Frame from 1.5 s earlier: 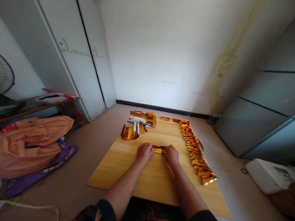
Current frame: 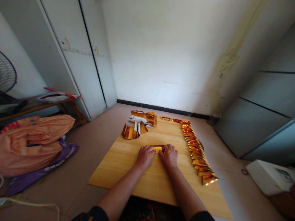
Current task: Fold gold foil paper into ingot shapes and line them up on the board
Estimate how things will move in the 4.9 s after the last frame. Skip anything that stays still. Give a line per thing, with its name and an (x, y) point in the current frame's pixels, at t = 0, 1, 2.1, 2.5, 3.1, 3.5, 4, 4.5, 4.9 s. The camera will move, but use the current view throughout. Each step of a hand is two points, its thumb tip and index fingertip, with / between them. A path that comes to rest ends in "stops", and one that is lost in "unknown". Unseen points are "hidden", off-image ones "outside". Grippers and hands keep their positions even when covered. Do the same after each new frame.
left hand: (153, 153)/(155, 155) (153, 156)/(155, 156) (152, 157)/(156, 155) (151, 158)/(154, 157) (154, 154)/(156, 151) (155, 153)/(160, 147) (160, 152)/(163, 150) (159, 154)/(161, 152) (159, 156)/(162, 153)
right hand: (161, 150)/(163, 151) (168, 150)/(165, 151) (160, 151)/(166, 149) (168, 151)/(167, 148) (164, 153)/(162, 147) stops

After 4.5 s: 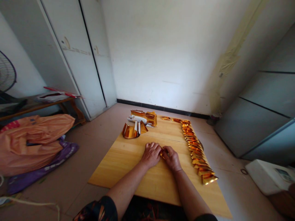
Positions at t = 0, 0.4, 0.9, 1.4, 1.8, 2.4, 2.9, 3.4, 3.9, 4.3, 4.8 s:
left hand: (159, 154)/(161, 151) (159, 155)/(162, 152) (158, 153)/(159, 153) (156, 154)/(159, 155) (156, 156)/(158, 156) (155, 156)/(159, 155) (154, 156)/(161, 151) (155, 158)/(159, 155) (156, 159)/(161, 156) (155, 158)/(158, 158) (157, 158)/(161, 155)
right hand: (164, 151)/(162, 150) (164, 151)/(162, 149) (165, 150)/(163, 148) (167, 149)/(166, 147) (166, 151)/(166, 148) (165, 153)/(163, 152) (164, 155)/(162, 151) (168, 158)/(164, 152) (166, 150)/(163, 144) (163, 154)/(161, 154) (162, 155)/(161, 155)

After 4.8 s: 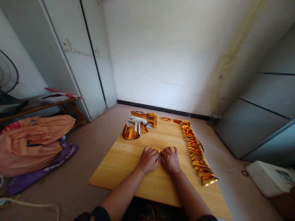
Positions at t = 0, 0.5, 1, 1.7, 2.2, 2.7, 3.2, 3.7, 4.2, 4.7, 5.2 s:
right hand: (162, 156)/(161, 156) (163, 162)/(161, 157) (163, 158)/(162, 158) (163, 158)/(162, 158) (162, 154)/(162, 156) (161, 154)/(162, 155) (162, 154)/(162, 154) (163, 155)/(162, 153) (164, 156)/(160, 157) (158, 160)/(155, 161) (156, 160)/(156, 159)

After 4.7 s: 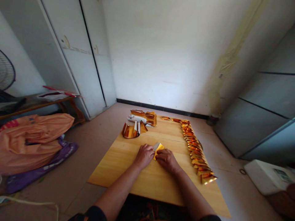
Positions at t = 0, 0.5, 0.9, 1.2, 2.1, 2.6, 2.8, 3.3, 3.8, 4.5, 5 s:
gold foil paper sheet: (158, 150) (157, 150) (157, 150) (157, 150) (157, 149) (156, 149) (155, 149) (155, 149) (155, 149) (155, 149) (153, 155)
left hand: (155, 154)/(155, 156) (152, 156)/(155, 157) (150, 157)/(155, 158) (149, 159)/(154, 158) (153, 155)/(154, 158) (150, 157)/(154, 158) (150, 157)/(153, 157) (150, 159)/(155, 158) (150, 159)/(154, 159) (153, 153)/(153, 154) (150, 153)/(150, 156)
right hand: (158, 159)/(155, 160) (156, 159)/(156, 158) (156, 158)/(155, 159) (156, 160)/(155, 158) (157, 158)/(156, 157) (157, 152)/(158, 155) (157, 152)/(158, 155) (158, 152)/(158, 154) (158, 153)/(157, 153) (160, 154)/(156, 155) (156, 160)/(154, 161)

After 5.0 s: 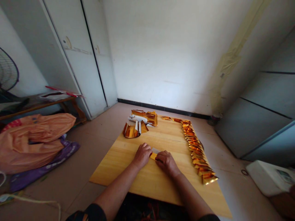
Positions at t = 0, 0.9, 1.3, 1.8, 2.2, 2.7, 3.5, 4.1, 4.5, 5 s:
left hand: (151, 152)/(151, 156) (153, 157)/(152, 158) (152, 157)/(152, 158) (152, 155)/(152, 156) (152, 155)/(152, 157) (151, 160)/(154, 158) (150, 160)/(153, 158) (151, 160)/(156, 158) (150, 161)/(156, 158) (150, 157)/(152, 158)
right hand: (157, 160)/(155, 160) (155, 158)/(156, 161) (156, 157)/(157, 161) (156, 155)/(156, 157) (159, 156)/(157, 157) (159, 155)/(158, 156) (158, 153)/(159, 153) (158, 153)/(159, 153) (159, 153)/(159, 152) (159, 155)/(155, 155)

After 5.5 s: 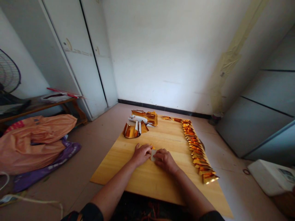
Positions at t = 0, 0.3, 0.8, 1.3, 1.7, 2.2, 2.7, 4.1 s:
right hand: (156, 162)/(153, 159) (155, 160)/(153, 159) (153, 156)/(151, 159) (153, 158)/(151, 159) (153, 155)/(152, 156) (152, 156)/(153, 156) (154, 154)/(153, 154) (157, 160)/(153, 161)

